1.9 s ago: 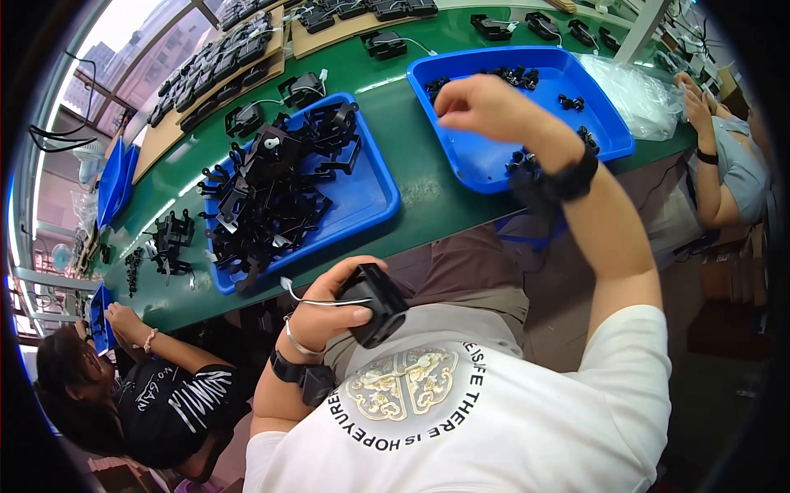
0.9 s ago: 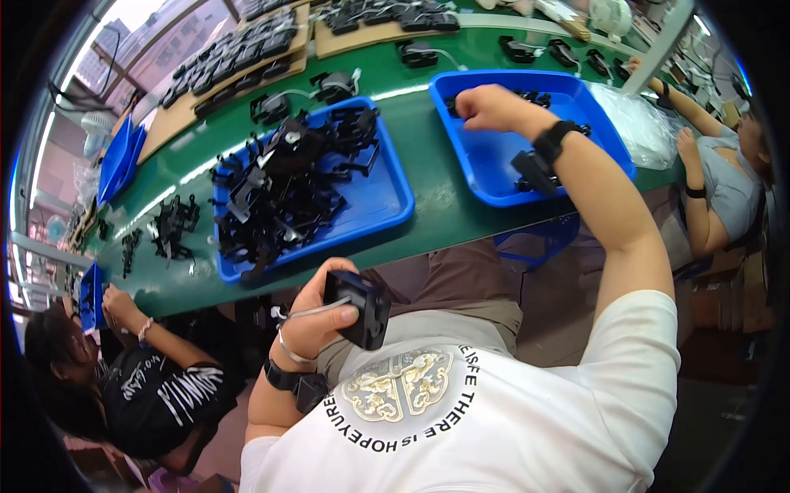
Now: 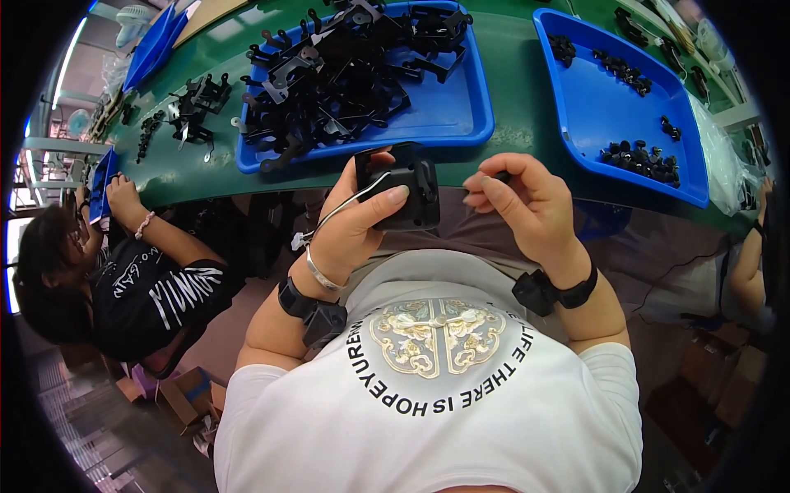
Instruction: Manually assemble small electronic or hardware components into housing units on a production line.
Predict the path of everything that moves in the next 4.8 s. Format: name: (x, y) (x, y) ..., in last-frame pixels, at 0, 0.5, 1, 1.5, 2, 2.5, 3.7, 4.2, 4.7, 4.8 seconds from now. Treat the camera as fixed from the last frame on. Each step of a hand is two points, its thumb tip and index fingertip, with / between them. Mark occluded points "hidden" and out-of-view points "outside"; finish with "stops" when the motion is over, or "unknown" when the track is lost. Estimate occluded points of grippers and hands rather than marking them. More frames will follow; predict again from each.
black housing with bracket and white cable: (400, 189) (403, 187) (407, 191) (394, 173) (395, 167) (406, 164) (349, 121) (336, 122) (333, 118) (366, 122)
small black knob screw: (499, 180) (467, 198) (451, 194) (443, 179) (442, 171) (455, 172) hidden hidden hidden hidden
left hand: (400, 191)/(394, 158) (406, 191)/(396, 156) (418, 199)/(399, 152) (411, 189)/(379, 137) (409, 183)/(376, 132) (426, 190)/(384, 119) (362, 138)/(336, 108) (359, 140)/(330, 111) (368, 139)/(327, 110) (393, 141)/(351, 107)
right hand: (483, 191)/(481, 174) (461, 212)/(466, 188) (446, 210)/(459, 188) (462, 183)/(460, 185) (451, 177)/(452, 164) (462, 162)/(458, 166) (385, 219)/(419, 110) (361, 232)/(389, 107) (376, 224)/(399, 102) (401, 203)/(433, 87)

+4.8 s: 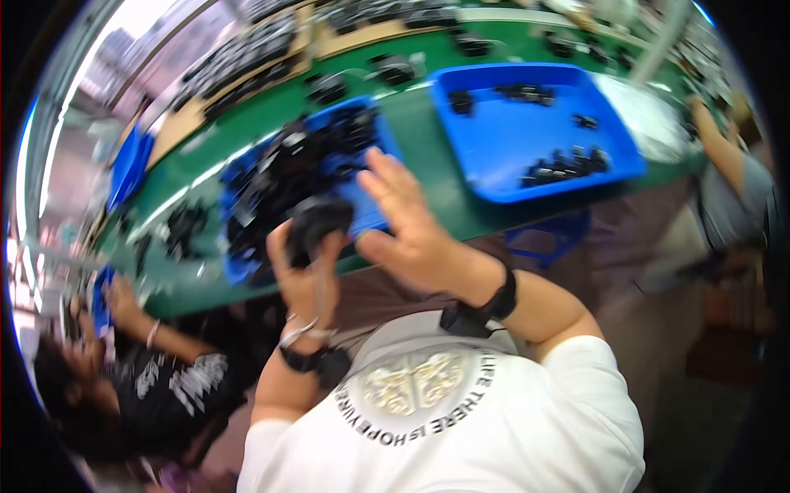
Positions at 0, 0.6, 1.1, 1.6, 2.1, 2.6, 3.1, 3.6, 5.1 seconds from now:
black housing with bracket and white cable: (317, 228) (327, 228) (325, 219) (367, 245) (385, 251) (402, 256) (399, 248) (401, 238) (377, 192)
left hand: (341, 237)/(303, 219) (344, 237)/(310, 218) (348, 231)/(312, 212) (364, 252)/(340, 228) (383, 266)/(350, 234) (395, 272)/(365, 236) (379, 272)/(361, 226) (349, 251)/(368, 227) (313, 204)/(332, 178)
right hand: (352, 284)/(351, 192) (369, 284)/(358, 204) (377, 263)/(359, 208) (392, 241)/(373, 206) (404, 242)/(384, 219) (414, 234)/(397, 219) (418, 238)/(394, 218) (421, 226)/(399, 207) (367, 148)/(351, 148)

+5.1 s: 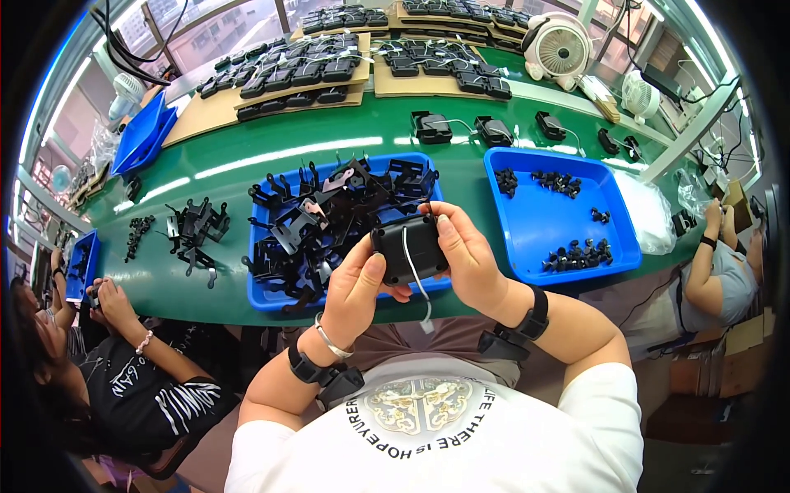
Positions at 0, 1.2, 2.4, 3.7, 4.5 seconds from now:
black housing with bracket and white cable: (410, 246) (438, 119) stops
black housing with white cable: hidden hidden (497, 63) (357, 250) (352, 299)
left hand: (380, 259)/(394, 233) (366, 365)/(385, 321) (374, 328)/(394, 290) (344, 239)/(349, 217) (342, 304)/(332, 270)
right hand: (443, 220)/(422, 211) (426, 92)/(428, 93) (495, 61)/(510, 49) (478, 110)/(487, 97) (545, 187)/(528, 143)

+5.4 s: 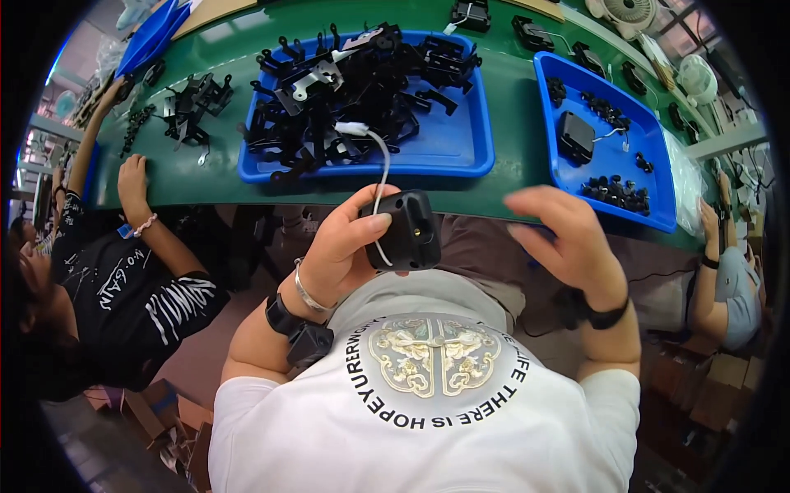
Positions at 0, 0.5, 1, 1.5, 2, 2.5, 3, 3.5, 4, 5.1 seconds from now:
black housing with white cable: (402, 230) (367, 258) (385, 223) (383, 215) (397, 218) (355, 183) (360, 222) (387, 239) (391, 242) (391, 233)
black U-shaped metal bracket: (434, 101) (447, 102) (495, 150) (426, 232) (432, 237) (380, 209) (362, 264) (389, 283) (396, 288) (405, 277)
small black knob screw: hidden hidden hidden hidden hidden hidden hidden hidden (459, 251) (433, 238)
left hand: (376, 217)/(401, 191) (332, 263)/(355, 219) (354, 215)/(375, 194) (366, 202)/(372, 192) (375, 208)/(379, 192) (331, 192)/(340, 174) (329, 216)/(343, 179) (363, 231)/(374, 198) (378, 245)/(379, 201) (410, 255)/(384, 197)
right hand: (523, 227)/(516, 201) (457, 118)/(461, 100) (490, 202)/(486, 169) (438, 276)/(411, 264) (423, 273)/(406, 258) (378, 276)/(369, 257) (612, 184)/(614, 172) (613, 173)/(610, 166) (463, 261)/(466, 233) (431, 238)/(445, 234)

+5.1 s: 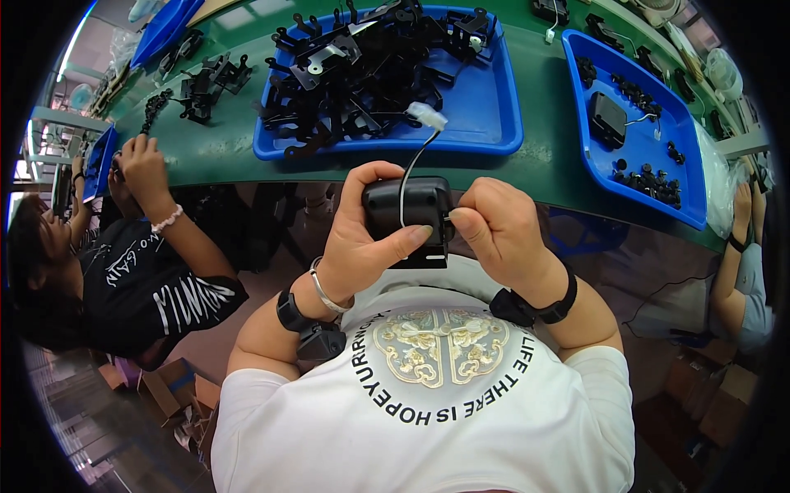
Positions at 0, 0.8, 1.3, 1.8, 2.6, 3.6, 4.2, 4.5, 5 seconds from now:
black housing with white cable: (406, 210) (405, 195) (404, 193) (397, 192) (410, 196) (370, 166) (372, 162) (373, 159) (364, 151)
black U-shaped metal bracket: (417, 258) (420, 245) (420, 242) (416, 238) (425, 244) (399, 205) (403, 199) (405, 197) (395, 189)
small black knob screw: (452, 217) (456, 200) (454, 198) (452, 194) (463, 199) (412, 161) (422, 155) (417, 153) (409, 140)
left hand: (426, 235)/(400, 171) (422, 219)/(397, 161) (424, 216)/(394, 155) (422, 215)/(392, 154) (428, 215)/(401, 155) (382, 179)/(353, 143) unknown
right hand: (448, 216)/(465, 214) (455, 211)/(464, 196) (458, 204)/(466, 197) (455, 207)/(465, 199) (451, 190)/(465, 196) (455, 261)/(434, 167) (464, 204)/(446, 128) (456, 213)/(428, 138) (458, 224)/(413, 165)

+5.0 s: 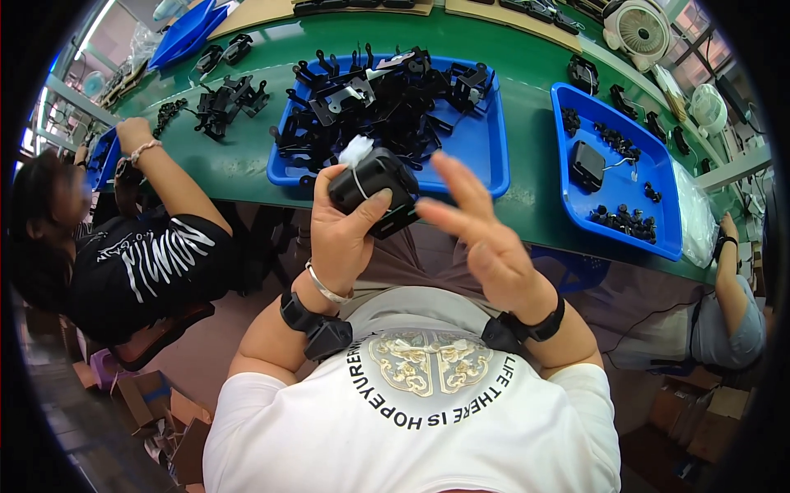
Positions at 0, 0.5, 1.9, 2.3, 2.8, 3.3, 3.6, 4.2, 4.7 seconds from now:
black housing with white cable: (372, 186) (373, 180) (429, 273) (428, 277) (418, 250) (404, 236) (407, 232) (405, 243) (402, 240)
black U-shaped metal bracket: (396, 222) (400, 217) (432, 305) (442, 256) (420, 214) (401, 197) (406, 195) (403, 213) (400, 213)
small black knob screw: hidden hidden hidden hidden (593, 205) (458, 242) (446, 239) (441, 241) (438, 240)
left hand: (388, 199)/(360, 168) (389, 194)/(361, 162) (422, 301)/(432, 231) (430, 280)/(442, 234) (407, 246)/(418, 218) (392, 222)/(396, 204) (396, 224)/(399, 197) (399, 234)/(396, 208) (403, 241)/(399, 207)
right hand: (451, 253)/(416, 202) (462, 239)/(434, 177) (549, 222)/(554, 208) (592, 206)/(600, 201) (595, 212)/(596, 200) (464, 252)/(464, 233) (451, 247)/(452, 231) (441, 249)/(449, 238) (445, 252)/(448, 239)

